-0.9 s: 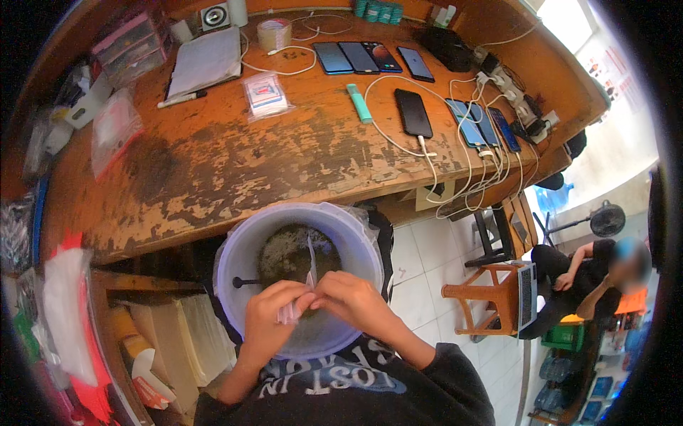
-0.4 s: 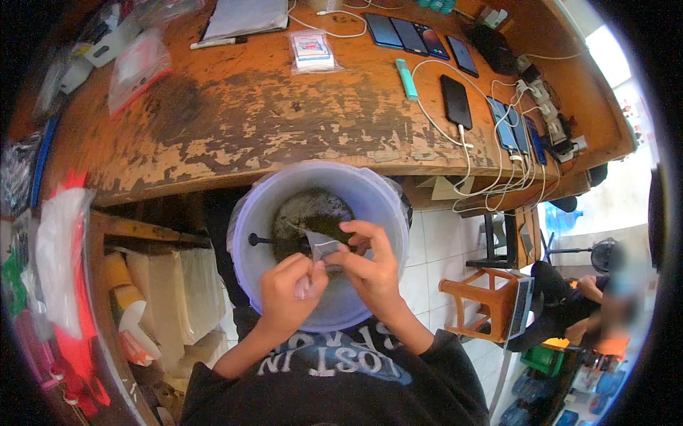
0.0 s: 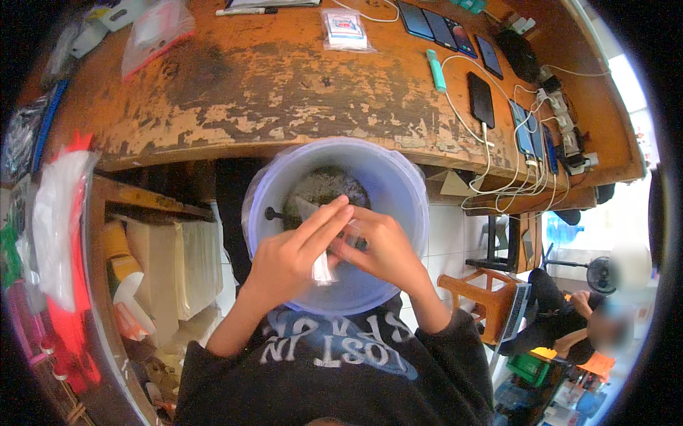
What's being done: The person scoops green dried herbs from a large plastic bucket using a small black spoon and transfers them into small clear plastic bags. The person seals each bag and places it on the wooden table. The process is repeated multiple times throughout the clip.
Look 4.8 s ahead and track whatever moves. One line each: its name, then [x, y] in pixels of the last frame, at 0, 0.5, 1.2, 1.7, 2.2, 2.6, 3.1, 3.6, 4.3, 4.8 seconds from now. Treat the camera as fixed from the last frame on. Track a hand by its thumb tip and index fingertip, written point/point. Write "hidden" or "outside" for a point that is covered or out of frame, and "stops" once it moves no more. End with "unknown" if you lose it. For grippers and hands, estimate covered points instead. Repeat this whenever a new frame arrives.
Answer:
black long-handled spoon: [275, 215] [298, 214] [341, 259] [359, 242] [363, 244] [368, 244] [449, 232] [429, 236] [273, 221] [273, 221]
small clear zip bag: [320, 218] [257, 225] [250, 226] [257, 230] [266, 235] [279, 239] [326, 235] [345, 232] [348, 235] [358, 247]
stack of small pinkish zip bags: [322, 269] [232, 258] [227, 261] [234, 265] [242, 270] [251, 270] [299, 261] [299, 247] [296, 246] [305, 254]
left hand: [337, 252]/[345, 215] [283, 245]/[228, 184] [278, 243]/[226, 188] [282, 251]/[230, 194] [290, 254]/[239, 196] [300, 258]/[253, 197] [327, 253]/[318, 207] [334, 247]/[328, 211] [332, 240]/[328, 236] [338, 243]/[335, 243]
right hand: [338, 243]/[333, 227] [287, 215]/[289, 205] [336, 259]/[339, 260] [369, 220]/[364, 234] [376, 220]/[368, 234] [380, 221]/[372, 235] [510, 224]/[482, 226] [464, 230]/[450, 240] [368, 244]/[370, 241] [363, 252]/[367, 246]

